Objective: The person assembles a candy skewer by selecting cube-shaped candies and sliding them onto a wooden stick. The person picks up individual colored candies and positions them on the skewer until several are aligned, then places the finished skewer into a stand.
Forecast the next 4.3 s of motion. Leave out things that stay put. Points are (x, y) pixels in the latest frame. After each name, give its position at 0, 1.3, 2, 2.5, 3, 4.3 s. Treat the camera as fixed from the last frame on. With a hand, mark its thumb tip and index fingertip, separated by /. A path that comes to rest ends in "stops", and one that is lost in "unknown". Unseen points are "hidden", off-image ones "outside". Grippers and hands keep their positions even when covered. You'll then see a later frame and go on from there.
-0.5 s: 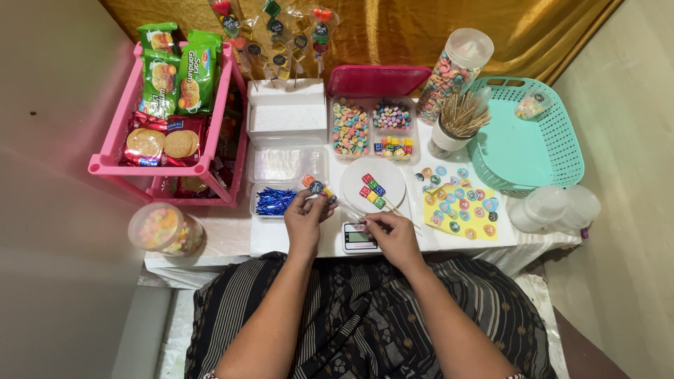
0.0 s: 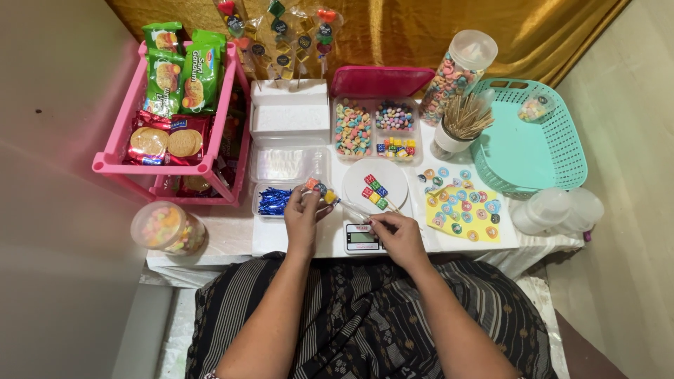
wrapped candy skewer with round black label: (323, 193) (320, 193) (265, 98) (263, 82) stops
left hand: (319, 191)/(316, 185) (343, 200)/(335, 197) (277, 111)/(272, 108) (261, 97)/(267, 88) stops

